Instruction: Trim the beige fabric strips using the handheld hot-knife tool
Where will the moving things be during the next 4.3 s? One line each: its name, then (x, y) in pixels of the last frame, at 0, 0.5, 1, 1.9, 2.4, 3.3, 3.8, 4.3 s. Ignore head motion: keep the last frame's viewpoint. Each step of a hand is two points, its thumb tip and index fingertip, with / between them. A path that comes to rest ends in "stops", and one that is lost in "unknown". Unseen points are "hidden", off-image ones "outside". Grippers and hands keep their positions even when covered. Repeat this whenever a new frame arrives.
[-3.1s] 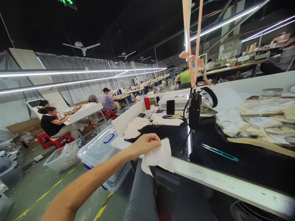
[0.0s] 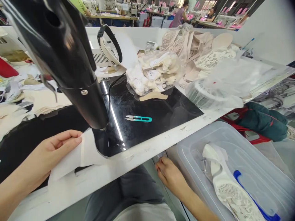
pale beige fabric piece with seam strip: (81, 155) (80, 156) (79, 157) (86, 160) (82, 158) (57, 154) (82, 142) (82, 140)
left hand: (87, 140)/(83, 137) (89, 144)/(84, 138) (88, 142)/(84, 135) (93, 140)/(89, 142) (92, 139)/(92, 141) (54, 135)/(60, 141) (88, 152)/(86, 149) (87, 152)/(85, 150)
right hand: (153, 169)/(154, 169) (150, 165)/(151, 163) (153, 166)/(154, 167) (147, 164)/(148, 163) unknown

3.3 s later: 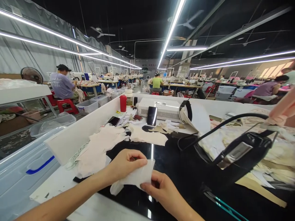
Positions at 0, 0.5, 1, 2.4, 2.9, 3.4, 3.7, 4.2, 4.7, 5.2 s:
pale beige fabric piece with seam strip: (137, 176) (146, 177) (145, 174) (145, 177) (148, 173) (144, 171) stops
black handheld hot-knife tool: (240, 158) (240, 158) (240, 158) (240, 158) (240, 158) (223, 163) (201, 168) (191, 162) stops
left hand: (148, 162)/(145, 167) (153, 194)/(149, 188) (148, 192)/(146, 188) (149, 165)/(146, 168) (155, 179)/(154, 182) (163, 199)/(156, 200) (161, 195)/(155, 202) (163, 195)/(161, 199) (164, 195)/(162, 200) (164, 190)/(160, 190)
right hand: (138, 183)/(141, 189) (156, 163)/(145, 163) (172, 163)/(158, 157) (162, 187)/(155, 195) unknown

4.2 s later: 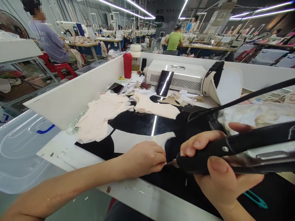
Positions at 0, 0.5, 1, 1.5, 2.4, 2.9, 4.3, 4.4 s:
left hand: (165, 163)/(162, 165) (166, 163)/(163, 166) (166, 158)/(161, 157) (164, 158)/(165, 162) (162, 158)/(165, 163) (158, 157)/(164, 162) stops
right hand: (204, 150)/(232, 125) (205, 147)/(233, 124) (205, 148)/(232, 126) (205, 148)/(233, 127) (207, 149)/(233, 128) (205, 150)/(232, 127) (206, 141)/(231, 123) (209, 144)/(232, 123)

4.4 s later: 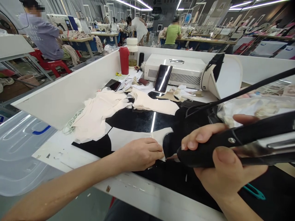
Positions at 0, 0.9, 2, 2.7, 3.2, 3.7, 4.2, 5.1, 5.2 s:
pale beige fabric piece with seam strip: (143, 137) (142, 152) (137, 150) (136, 150) (136, 150) (135, 150) (135, 149) (137, 149) (137, 150)
black handheld hot-knife tool: (248, 143) outside (256, 115) (257, 114) (259, 115) (276, 116) (273, 119) (270, 134) (269, 133)
left hand: (157, 154)/(162, 159) (152, 178)/(161, 182) (170, 145)/(164, 154) (171, 146)/(163, 154) (172, 146)/(166, 152) (173, 147)/(168, 151) (171, 148)/(166, 152) (161, 151)/(161, 158) (162, 152)/(161, 159)
right hand: (212, 141)/(235, 118) (236, 121)/(250, 114) (205, 116)/(223, 113) (207, 116)/(228, 110) (205, 116)/(230, 107) (219, 119)/(234, 119) (220, 119)/(232, 116) (223, 131)/(248, 115) (221, 130)/(247, 114)

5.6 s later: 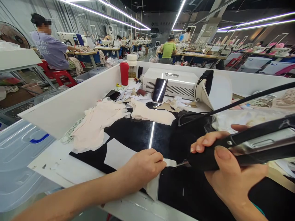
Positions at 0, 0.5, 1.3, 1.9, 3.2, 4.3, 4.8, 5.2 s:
black handheld hot-knife tool: (249, 145) (239, 132) (237, 133) (243, 131) (253, 146) (264, 176) (246, 144) (236, 139)
left hand: (155, 163)/(160, 169) (158, 164)/(163, 167) (156, 163)/(162, 170) (155, 163)/(161, 170) (143, 165)/(158, 169) (170, 191)/(162, 172) (176, 200)/(164, 171) (175, 200)/(164, 172)
right hand: (209, 141)/(230, 128) (201, 127)/(226, 117) (198, 129)/(220, 118) (203, 129)/(222, 120) (204, 140)/(225, 128) (211, 166)/(236, 151) (197, 139)/(220, 127) (193, 137)/(207, 125)

